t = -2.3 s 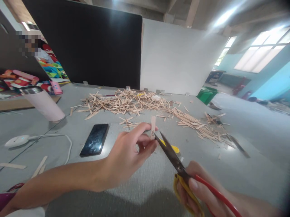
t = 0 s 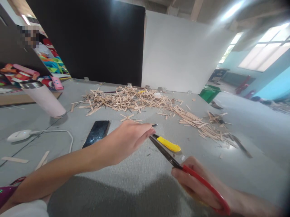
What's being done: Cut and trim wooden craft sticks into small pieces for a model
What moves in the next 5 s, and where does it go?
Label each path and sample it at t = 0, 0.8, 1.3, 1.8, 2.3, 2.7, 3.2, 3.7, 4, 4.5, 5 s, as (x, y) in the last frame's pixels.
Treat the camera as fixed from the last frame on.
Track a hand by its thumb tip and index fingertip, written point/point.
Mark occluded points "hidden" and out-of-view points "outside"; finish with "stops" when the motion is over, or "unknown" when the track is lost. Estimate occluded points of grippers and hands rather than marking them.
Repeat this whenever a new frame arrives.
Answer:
left hand: (152, 131)/(145, 141) (156, 122)/(155, 136) (156, 123)/(154, 135) (156, 125)/(153, 137) (154, 128)/(150, 138) (158, 124)/(158, 133) (158, 123)/(152, 132) (158, 124)/(152, 133) (158, 123)/(154, 133) (158, 124)/(152, 135) (156, 125)/(151, 136)
right hand: (169, 171)/(194, 188) (167, 169)/(185, 188) (169, 166)/(184, 189) (167, 164)/(189, 181) (167, 166)/(196, 192) (171, 169)/(190, 183) (170, 168)/(189, 181) (169, 167)/(192, 185) (170, 167)/(193, 185) (169, 165)/(187, 182) (168, 167)/(188, 185)

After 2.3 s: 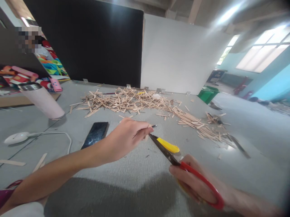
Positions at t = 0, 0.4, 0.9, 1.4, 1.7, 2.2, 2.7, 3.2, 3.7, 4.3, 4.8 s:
left hand: (153, 129)/(148, 139) (156, 125)/(156, 133) (156, 124)/(151, 133) (156, 125)/(150, 134) (156, 124)/(152, 134) (156, 125)/(151, 136) stops
right hand: (165, 166)/(194, 193) (169, 170)/(188, 184) (169, 168)/(187, 182) (167, 168)/(190, 185) (168, 168)/(191, 185) (167, 166)/(185, 183) (166, 167)/(186, 186) (165, 173)/(185, 188) (165, 168)/(184, 188) (165, 165)/(181, 189) (164, 165)/(184, 186)

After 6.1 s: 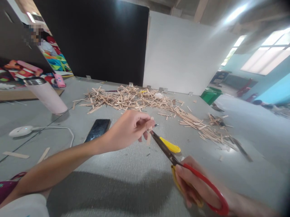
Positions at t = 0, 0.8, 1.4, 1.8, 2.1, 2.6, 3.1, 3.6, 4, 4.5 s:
scissors with red and yellow handles: (177, 163) (178, 164) (177, 161) (175, 163) (172, 163) (171, 156) (172, 149) (173, 144) (170, 147) (170, 155)
wooden craft stick: (150, 131) (150, 132) (150, 131) (148, 132) hidden hidden hidden (150, 123) (149, 125) (142, 136)
left hand: (156, 123)/(153, 134) (156, 123)/(149, 138) (156, 125)/(150, 137) (155, 129)/(145, 140) (152, 133)/(140, 143) (153, 132)/(140, 139) (150, 123)/(150, 132) (153, 118)/(150, 127) (154, 122)/(148, 131) (154, 133)/(146, 142)
right hand: (171, 162)/(190, 195) (171, 164)/(189, 196) (169, 163)/(190, 196) (166, 166)/(188, 188) (164, 169)/(184, 186) (167, 160)/(185, 184) (171, 147)/(186, 168) (169, 144)/(185, 163) (168, 146)/(179, 166) (167, 157)/(182, 175)

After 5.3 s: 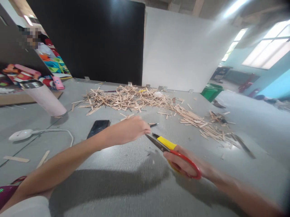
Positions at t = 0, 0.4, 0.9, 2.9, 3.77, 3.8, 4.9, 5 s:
scissors with red and yellow handles: (167, 151) (174, 151) (179, 164) hidden (179, 160) (179, 159) (182, 158) (183, 158)
wooden craft stick: (141, 126) (142, 119) (146, 135) (152, 132) (149, 140) (149, 140) (149, 134) (149, 136)
right hand: (163, 153)/(181, 172) (172, 155)/(181, 169) (177, 174)/(179, 171) unknown

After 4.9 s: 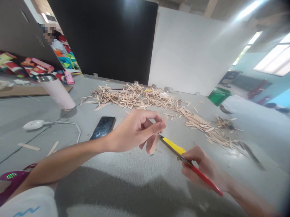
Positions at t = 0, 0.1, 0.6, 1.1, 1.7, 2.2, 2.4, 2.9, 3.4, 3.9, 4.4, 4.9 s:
wooden craft stick: (159, 134) (158, 137) (158, 139) (158, 140) (157, 142) (159, 144) (159, 146) (158, 144) (155, 128) (158, 136) (158, 137) (160, 139)
left hand: (170, 125)/(160, 136) (171, 128)/(161, 138) (172, 129)/(161, 140) (172, 131)/(160, 143) (173, 133)/(159, 143) (171, 129)/(162, 143) (172, 130)/(164, 145) (171, 133)/(163, 146) (164, 117)/(159, 129) (167, 127)/(161, 137) (168, 129)/(161, 137) (170, 127)/(163, 139)
right hand: (182, 169)/(186, 162) (183, 169)/(186, 162) (183, 166)/(186, 162) (184, 170)/(185, 161) (181, 165)/(184, 164) (181, 160)/(194, 171) (182, 159)/(192, 171) (179, 176)/(195, 179) (182, 172)/(184, 164) (176, 166)/(188, 172) (180, 167)/(185, 165) (178, 163)/(192, 173)

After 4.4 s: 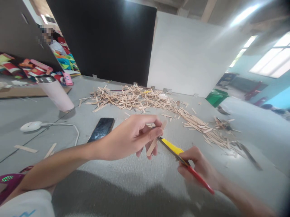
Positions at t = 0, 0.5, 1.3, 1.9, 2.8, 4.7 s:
scissors with red and yellow handles: (185, 163) (184, 163) (184, 151) (184, 152) (188, 158) hidden
wooden craft stick: (156, 138) (158, 139) (160, 128) (158, 126) (159, 126) (162, 129)
left hand: (166, 130)/(160, 138) (168, 128)/(161, 140) (167, 129)/(168, 128) (158, 124)/(164, 131) (159, 124)/(165, 130) (162, 131)/(165, 132)
right hand: (178, 168)/(184, 165) (176, 164)/(191, 173) (188, 153)/(188, 161) (189, 153)/(189, 160) (192, 160)/(196, 178) unknown

